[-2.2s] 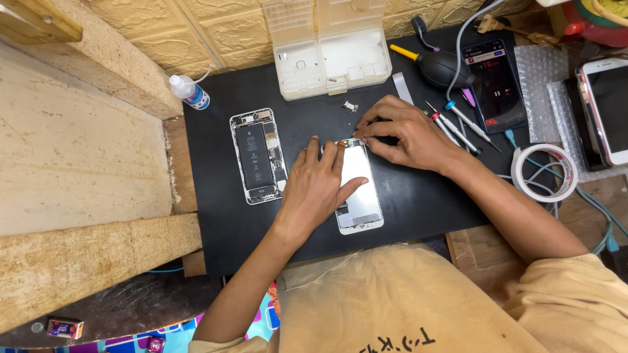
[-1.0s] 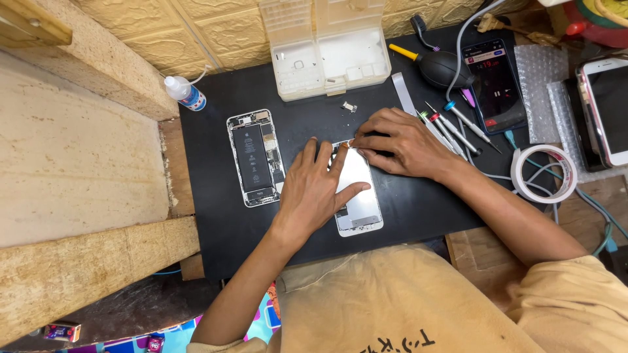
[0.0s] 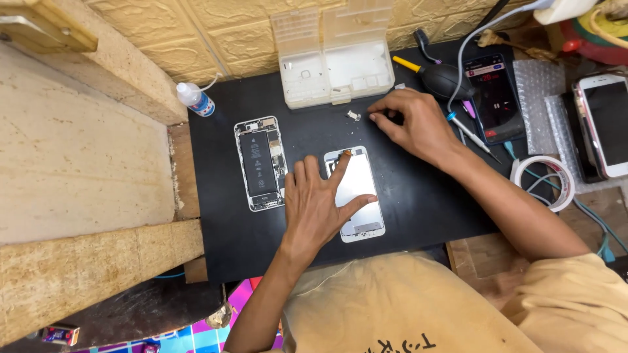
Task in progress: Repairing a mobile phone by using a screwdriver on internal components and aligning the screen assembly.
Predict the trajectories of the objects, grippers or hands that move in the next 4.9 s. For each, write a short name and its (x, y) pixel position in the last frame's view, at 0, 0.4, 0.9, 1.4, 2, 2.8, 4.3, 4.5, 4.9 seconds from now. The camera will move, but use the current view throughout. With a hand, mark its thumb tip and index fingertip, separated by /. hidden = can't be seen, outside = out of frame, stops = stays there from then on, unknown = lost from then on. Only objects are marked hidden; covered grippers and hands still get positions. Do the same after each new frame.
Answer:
small silver metal bracket: (353, 116) (352, 116) (366, 127) (347, 153) stops
right hand: (375, 116)/(371, 112) (366, 118)/(364, 114) (371, 129)/(376, 127) (354, 155)/(359, 158) (355, 157)/(352, 158) (356, 157)/(350, 157) (362, 158)/(358, 157) (362, 156)/(359, 155) (365, 157)/(363, 156)

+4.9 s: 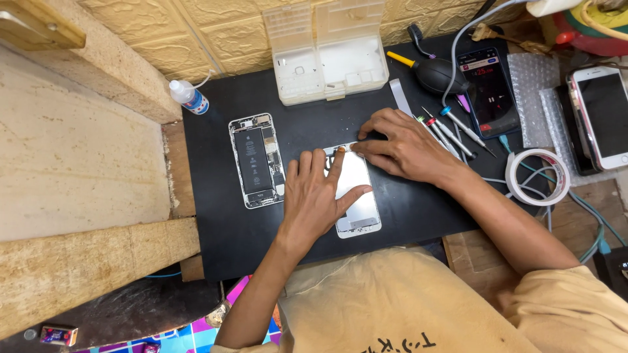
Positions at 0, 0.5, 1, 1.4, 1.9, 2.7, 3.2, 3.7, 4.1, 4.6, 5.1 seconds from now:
red-capped precision screwdriver: (442, 135) (442, 135) (442, 131) (463, 103) (377, 100) (382, 88) (385, 85) (384, 85) (387, 96) (370, 127) (368, 128)
right hand: (360, 152)/(358, 152) (462, 132)/(461, 128) (432, 139)/(444, 130) (454, 102)/(466, 98) (368, 115)/(398, 58) (369, 99)/(400, 58) (373, 98)/(402, 56) (375, 97)/(403, 56) (379, 110)/(414, 64) (363, 138)/(380, 99) (361, 138)/(372, 102)

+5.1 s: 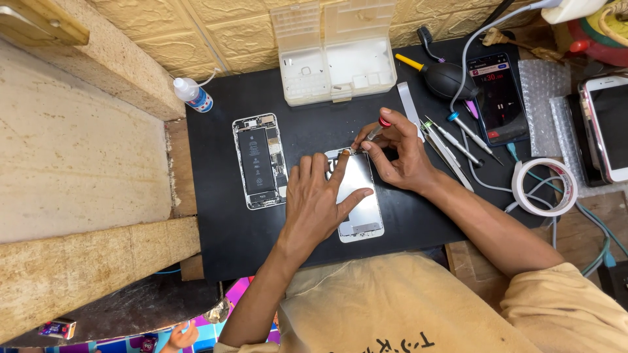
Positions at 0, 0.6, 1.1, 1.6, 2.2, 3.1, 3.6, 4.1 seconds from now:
red-capped precision screwdriver: (374, 133) (360, 141) (359, 142) (362, 140) (368, 137) (381, 98) (400, 87) (401, 87)
right hand: (366, 142)/(379, 107) (355, 149)/(358, 123) (353, 147)/(354, 124) (356, 146)/(361, 123) (359, 144)/(372, 112) (373, 103)/(403, 70) (389, 84)/(421, 58) (390, 84)/(424, 59)

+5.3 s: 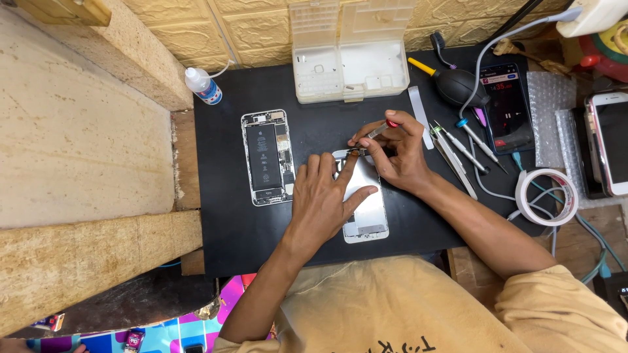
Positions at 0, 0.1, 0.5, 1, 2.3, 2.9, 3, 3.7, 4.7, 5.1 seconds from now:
red-capped precision screwdriver: (376, 132) (376, 133) (361, 142) (357, 143) (402, 104) (399, 94) (402, 93) (408, 89) (384, 128) (381, 130)
right hand: (364, 140)/(386, 111) (363, 141)/(385, 111) (352, 148)/(361, 124) (350, 149)/(356, 126) (385, 114)/(430, 78) (383, 105)/(419, 68) (384, 103)/(421, 67) (390, 95)/(430, 59) (371, 140)/(395, 104) (368, 141)/(388, 108)

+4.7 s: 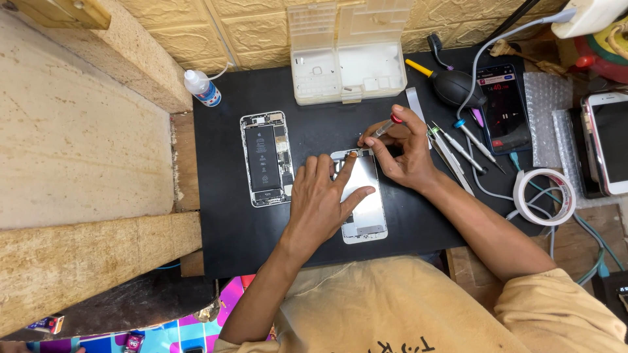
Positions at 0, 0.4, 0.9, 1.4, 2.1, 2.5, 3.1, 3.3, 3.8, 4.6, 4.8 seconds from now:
red-capped precision screwdriver: (383, 129) (379, 131) (367, 140) (365, 143) (361, 142) (390, 118) (394, 106) (393, 106) (396, 105) (393, 109) (398, 123)
right hand: (369, 141)/(393, 105) (367, 142)/(386, 110) (360, 145)/(368, 122) (357, 151)/(359, 129) (359, 148)/(358, 128) (377, 129)/(402, 96) (381, 117)/(410, 81) (381, 117)/(411, 80) (383, 116)/(414, 79) (382, 119)/(411, 81) (382, 133)/(417, 96)

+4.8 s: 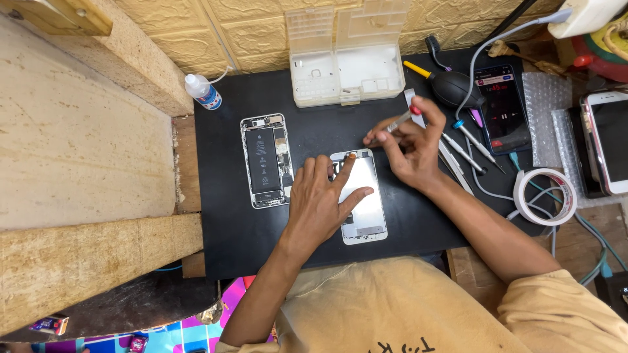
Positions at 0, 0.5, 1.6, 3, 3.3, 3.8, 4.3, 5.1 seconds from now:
red-capped precision screwdriver: (395, 124) (385, 136) (402, 105) (402, 108) (387, 131) (384, 134) (376, 142) (369, 144)
left hand: (370, 189)/(351, 162) (363, 180)/(345, 155) (357, 177)/(345, 161) stops
right hand: (380, 134)/(415, 97) (372, 144)/(395, 112) (390, 111)/(425, 75) (389, 117)/(426, 77) (373, 144)/(400, 106) (371, 144)/(392, 111) (364, 151)/(381, 123) (360, 151)/(370, 126)

